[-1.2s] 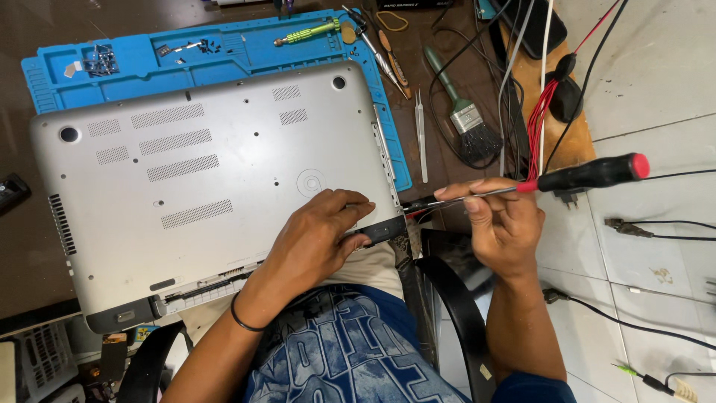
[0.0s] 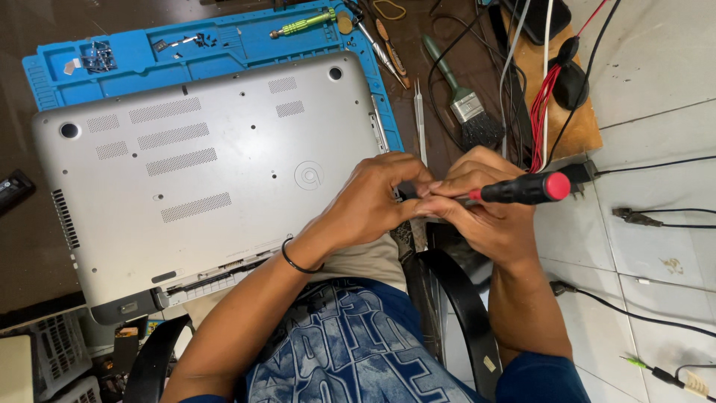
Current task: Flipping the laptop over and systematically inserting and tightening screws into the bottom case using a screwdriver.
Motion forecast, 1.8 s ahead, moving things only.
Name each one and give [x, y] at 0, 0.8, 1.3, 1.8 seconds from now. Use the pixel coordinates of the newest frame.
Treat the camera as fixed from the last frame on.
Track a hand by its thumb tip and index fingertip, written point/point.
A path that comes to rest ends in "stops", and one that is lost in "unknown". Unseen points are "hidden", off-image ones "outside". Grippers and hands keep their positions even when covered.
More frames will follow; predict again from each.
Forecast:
left hand: [438, 217]/[437, 197] [434, 211]/[435, 209] [434, 229]/[438, 207] [376, 232]/[381, 194]
right hand: [422, 209]/[433, 198] [492, 219]/[498, 153] [482, 168]/[464, 150] [458, 186]/[456, 179]

